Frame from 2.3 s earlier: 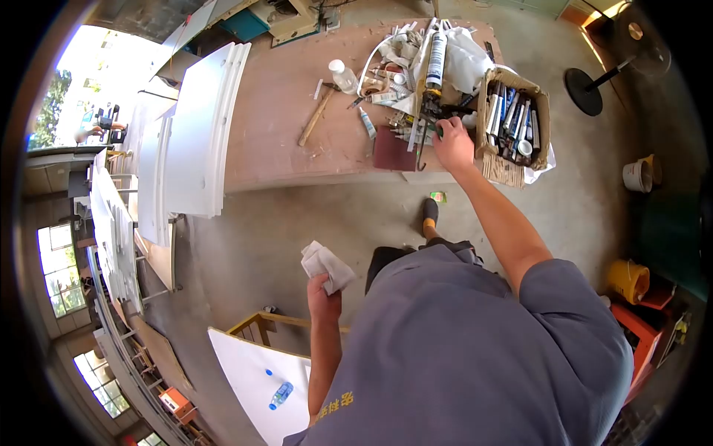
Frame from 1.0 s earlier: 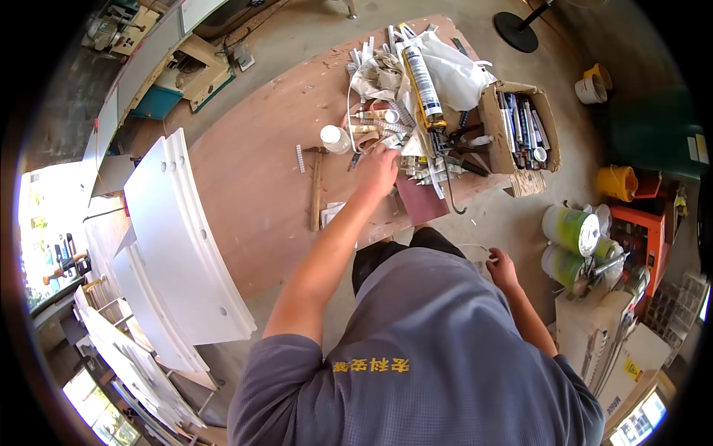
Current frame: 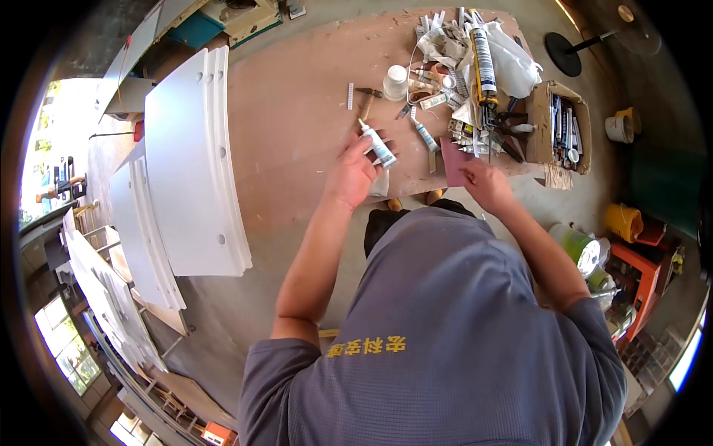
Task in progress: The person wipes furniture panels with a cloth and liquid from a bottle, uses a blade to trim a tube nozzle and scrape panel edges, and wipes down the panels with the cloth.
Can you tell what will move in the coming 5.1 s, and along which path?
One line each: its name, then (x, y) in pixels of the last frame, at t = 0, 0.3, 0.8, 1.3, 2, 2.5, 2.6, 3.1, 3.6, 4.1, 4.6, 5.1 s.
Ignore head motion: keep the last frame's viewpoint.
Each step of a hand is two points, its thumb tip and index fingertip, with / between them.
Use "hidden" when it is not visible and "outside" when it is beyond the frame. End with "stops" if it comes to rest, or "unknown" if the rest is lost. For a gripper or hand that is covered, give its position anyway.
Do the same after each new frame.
small white tube with nozzle: (378, 145) (348, 191) (364, 243) (415, 248) (416, 270) (426, 248) (425, 250) (445, 241) (419, 237) (385, 284) (415, 307) (439, 346)
flat steel blade: (432, 162) (432, 171) (432, 191) (431, 216) (438, 245) (448, 250) (448, 256) (454, 230) (428, 218) (392, 267) (420, 286) (442, 312)
dark steel blade with holes: hidden hidden hidden hidden hidden hidden hidden hidden hidden (411, 148) (423, 194) (485, 322)
left hand: (363, 136)/(379, 127) (341, 186)/(346, 173) (357, 239)/(359, 225) (431, 242)/(424, 238) (423, 253)/(429, 258) (445, 255)/(442, 245) (445, 256)/(442, 244) (461, 240)/(455, 235) (437, 232)/(431, 230) (399, 274)/(396, 276) (430, 293)/(423, 276) (454, 333)/(449, 315)
right hand: (466, 179)/(463, 167) (438, 186)/(437, 164) (437, 193)/(432, 189) (450, 201)/(449, 203) (467, 230)/(466, 227) (472, 228)/(471, 228) (472, 231)/(472, 233) (469, 226)/(464, 224) (436, 179)/(431, 177) (410, 192)/(406, 167) (433, 188)/(429, 186) (493, 343)/(495, 342)

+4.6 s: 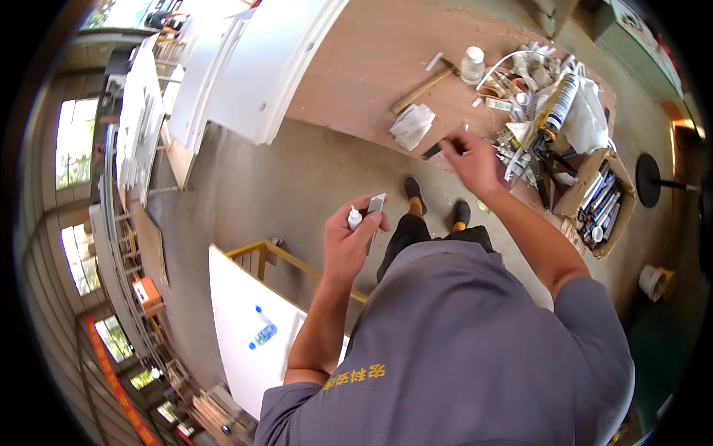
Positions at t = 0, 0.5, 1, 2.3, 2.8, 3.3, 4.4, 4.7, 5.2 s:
small white tube with nozzle: (354, 219) (344, 258) (296, 293) (298, 313) (293, 314) (300, 308) (284, 323) (284, 323) (288, 329)
flat steel blade: (374, 212) (368, 248) (311, 288) (317, 310) (314, 312) (321, 309) (305, 330) (305, 324) (308, 334)
dark steel blade with holes: (433, 151) (398, 261) (316, 284) (310, 309) (308, 309) (313, 306) (302, 323) (316, 276) (300, 323)
left hand: (375, 214)/(381, 199) (365, 253)/(373, 233) (313, 290)/(321, 271) (321, 316)/(329, 290) (317, 315)/(321, 291) (323, 304)/(325, 285) (307, 319)/(308, 305) stops
right hand: (445, 151)/(443, 147) (391, 289)/(398, 306) (324, 294)/(336, 307) (320, 314)/(329, 329) (319, 315)/(327, 331) (321, 308)/(340, 322) (307, 324)/(331, 338) (327, 282)/(344, 300) (307, 327)/(331, 341)

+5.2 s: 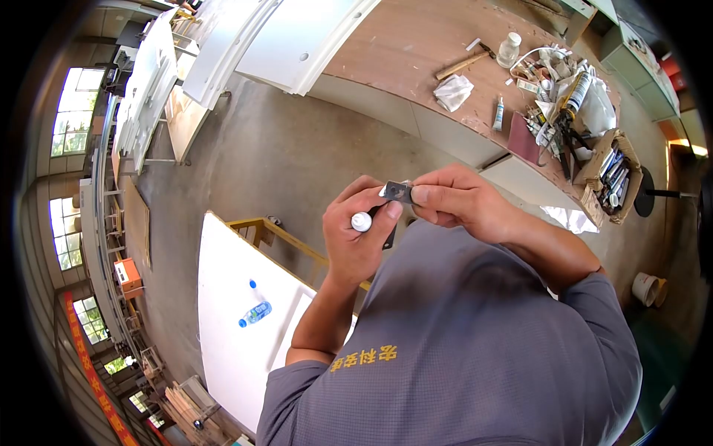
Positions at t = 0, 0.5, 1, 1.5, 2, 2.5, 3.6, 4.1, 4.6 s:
small white tube with nozzle: (361, 222) (357, 218) (357, 212) (374, 212) (359, 204) (361, 209) (342, 197) (358, 197) (362, 202)
flat steel blade: (390, 229) (391, 215) (390, 219) (396, 198) (402, 177) (397, 190) (387, 168) (383, 202) (388, 211)
dark steel blade with holes: (400, 193) (409, 155) (400, 174) (420, 158) (394, 190) (402, 180) (397, 190) (390, 191) (387, 186)
left hand: (398, 203)/(400, 188) (398, 201)/(401, 185) (393, 202)/(399, 187) (395, 201)/(394, 180) (398, 204)/(400, 178) (398, 208)/(398, 188) (381, 192)/(381, 163) (396, 204)/(401, 169) (401, 198)/(404, 178)
right hand: (415, 192)/(436, 223) (421, 181)/(447, 210) (422, 177)/(444, 206) (415, 181)/(421, 189) (411, 192)/(426, 221) (422, 174)/(435, 203) (411, 185)/(419, 218) (404, 187)/(416, 218) (403, 185)/(415, 215)

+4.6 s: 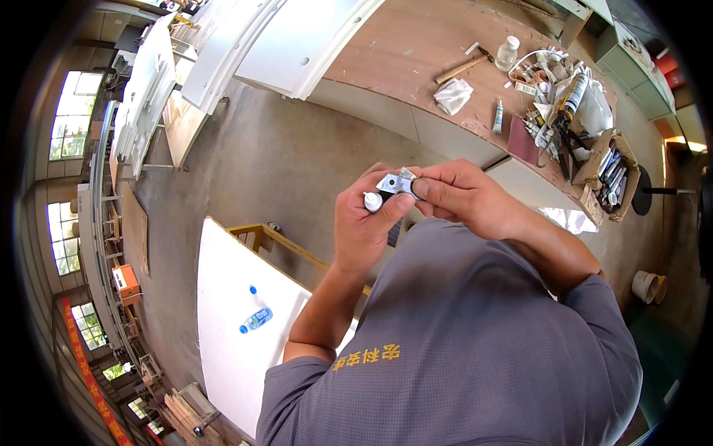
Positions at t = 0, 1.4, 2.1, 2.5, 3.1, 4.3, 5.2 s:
small white tube with nozzle: (372, 202) (362, 211) (364, 219) (363, 213) (370, 215) (348, 208) (317, 243)
flat steel blade: (399, 210) (391, 209) (394, 197) (393, 189) (398, 191) (379, 188) (339, 219)
dark steel blade with holes: (398, 185) (416, 160) (407, 152) (399, 205) (420, 152) (417, 132) (481, 125)
left hand: (412, 196)/(413, 178) (398, 204)/(403, 181) (398, 203)/(402, 179) (396, 200)/(400, 176) (403, 202)/(405, 186) (383, 203)/(381, 166) (343, 230)/(340, 223)
right hand: (414, 183)/(425, 214) (430, 165)/(440, 195) (424, 163)/(439, 196) (421, 173)/(437, 205) (410, 185)/(404, 176) (438, 130)/(444, 160) (479, 122)/(476, 125)

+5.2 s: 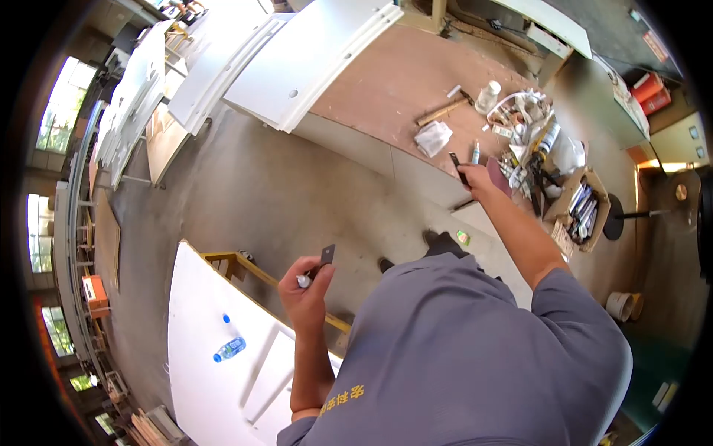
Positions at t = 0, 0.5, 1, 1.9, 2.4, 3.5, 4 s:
small white tube with nozzle: (304, 280) (372, 299) (378, 392) outside outside outside outside
flat steel blade: (326, 258) (381, 289) (392, 369) (320, 432) (269, 442) (284, 443) outside
dark steel blade with holes: (458, 167) (467, 147) (467, 147) hidden hidden hidden hidden
left hand: (330, 268)/(327, 262) (389, 287)/(380, 292) (381, 387)/(384, 384) outside outside outside outside
right hand: (457, 165)/(453, 167) (389, 280)/(386, 281) (398, 359)/(396, 358) (320, 431)/(321, 432) (276, 445)/outside (289, 444)/outside outside

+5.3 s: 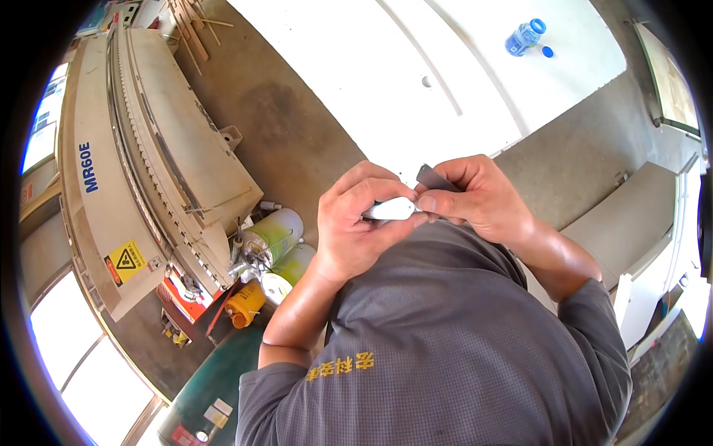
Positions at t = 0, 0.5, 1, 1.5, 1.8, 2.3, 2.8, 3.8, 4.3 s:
small white tube with nozzle: (391, 210) (376, 187) (419, 176) stops
flat steel blade: (435, 180) (478, 131) (466, 118) (464, 116) (464, 116) (465, 116) (464, 115) (462, 107) (460, 107)
left hand: (419, 215)/(406, 191) (393, 194)/(388, 190) (428, 179)/(423, 178) stops
right hand: (425, 201)/(413, 197) (477, 135)/(476, 124) (468, 121)/(466, 113) (467, 119)/(464, 111) (467, 120)/(464, 112) (468, 119)/(465, 111) (469, 118)/(465, 111) (467, 109)/(460, 105) (466, 111)/(459, 108)

